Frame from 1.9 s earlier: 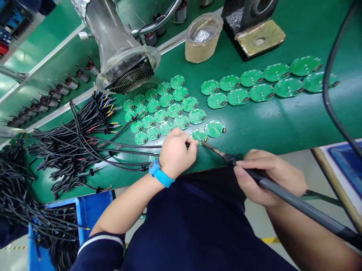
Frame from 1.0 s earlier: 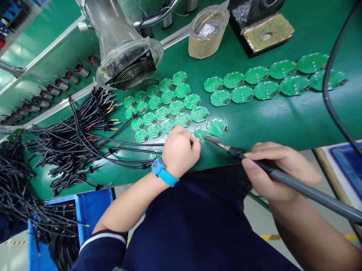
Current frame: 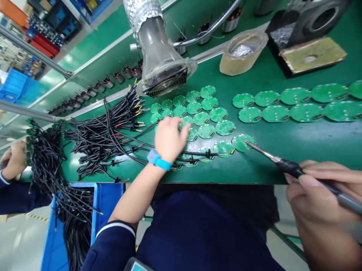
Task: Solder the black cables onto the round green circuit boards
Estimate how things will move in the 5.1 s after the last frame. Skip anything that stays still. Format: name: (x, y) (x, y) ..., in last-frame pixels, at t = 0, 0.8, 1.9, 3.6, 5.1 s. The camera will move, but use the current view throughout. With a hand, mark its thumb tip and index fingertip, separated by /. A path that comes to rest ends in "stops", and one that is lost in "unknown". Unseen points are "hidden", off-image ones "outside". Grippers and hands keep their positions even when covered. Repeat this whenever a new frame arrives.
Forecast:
soldering iron: (322, 186) (361, 205) (352, 203) (264, 143) hidden
long black cable: (133, 140) (136, 138) (135, 136) (152, 153) (141, 185)
bunch of long black cables: (133, 156) (133, 156) (133, 156) (138, 166) (127, 192)
left hand: (189, 126)/(184, 124) (240, 149)/(237, 152) (239, 145)/(234, 151) (158, 160)/(156, 145) (122, 186)/(124, 182)
right hand: (291, 168)/(298, 176) (307, 180)/(318, 182) (291, 175)/(303, 174) (238, 151)/(242, 144) unknown

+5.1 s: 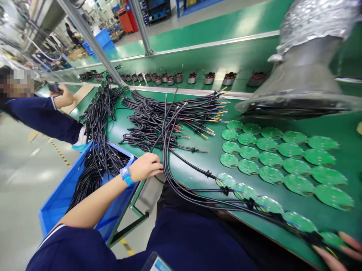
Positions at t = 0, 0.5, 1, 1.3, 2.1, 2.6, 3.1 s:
soldering iron: hidden outside outside (356, 246) (343, 242) (350, 243) (341, 239)
long black cable: (173, 181) (167, 164) stops
bunch of long black cables: (170, 181) (160, 165) stops
coiled black cable with red leads: (156, 169) (190, 155) (198, 171) (197, 169) (195, 166) (195, 167) (193, 168)
left hand: (162, 171)/(162, 169) (204, 153)/(212, 149) (229, 181)/(226, 182) (227, 179)/(224, 182) (228, 178)/(224, 182) (228, 179)/(223, 183) (225, 180)/(218, 182)

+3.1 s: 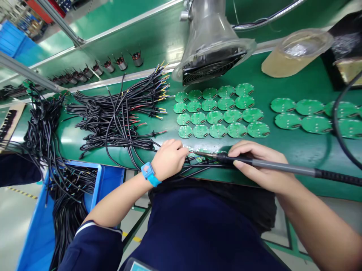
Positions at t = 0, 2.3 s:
soldering iron: (263, 164) (298, 163)
left hand: (187, 154)/(183, 157) (206, 154)/(199, 159)
right hand: (232, 160)/(231, 158) (262, 159)/(254, 156)

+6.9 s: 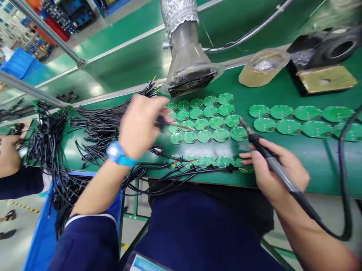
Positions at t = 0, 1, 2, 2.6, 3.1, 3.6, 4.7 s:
soldering iron: hidden (306, 157) (291, 152) (290, 152) (287, 154) (289, 153) (332, 180)
coiled black cable with red leads: (157, 151) (151, 147) (151, 146) (152, 145) (152, 145) (152, 145) (147, 145)
coiled black cable with red leads: (141, 124) (155, 131) (155, 131) (155, 131) (155, 131) (155, 131) (171, 140)
left hand: (175, 144)/(175, 120) (210, 161)/(207, 165) (214, 161)/(207, 165) (212, 160)/(207, 165) (210, 161)/(205, 166) (210, 160)/(205, 165) (232, 159)/(228, 164)

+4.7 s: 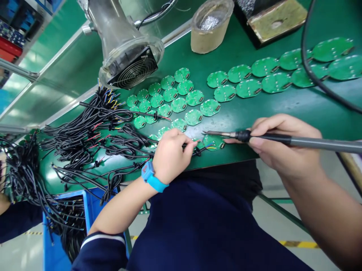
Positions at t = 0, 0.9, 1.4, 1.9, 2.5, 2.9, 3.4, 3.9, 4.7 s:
soldering iron: (283, 140) (276, 140) (284, 137) (287, 136) (296, 135) (276, 133) (306, 133) (330, 137) (322, 142)
coiled black cable with red leads: (135, 140) (135, 139) (134, 140) (132, 138) (132, 137) (125, 142) stops
coiled black cable with red leads: (119, 117) (119, 117) (119, 117) (119, 117) (119, 117) (119, 117) (131, 135) (148, 130) (146, 131)
left hand: (195, 142)/(193, 149) (192, 142)/(191, 148) (193, 142)/(191, 149) (192, 143)/(191, 149) (192, 142)/(190, 149) (186, 134)/(183, 136) (151, 111)/(157, 109) (211, 135)/(206, 141) (212, 135)/(207, 142)
right hand: (245, 139)/(252, 135) (238, 140)/(241, 138) (244, 137)/(248, 135) (240, 137)/(243, 136) (251, 130)/(258, 128) (237, 128)/(245, 121) (269, 119)/(267, 117) (282, 131)/(277, 134) (272, 133)/(267, 137)

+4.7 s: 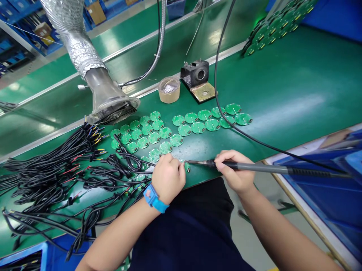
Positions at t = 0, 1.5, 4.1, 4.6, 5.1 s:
soldering iron: (240, 166) (250, 169) hidden hidden hidden
right hand: (215, 161)/(215, 164) (228, 160)/(228, 163) unknown

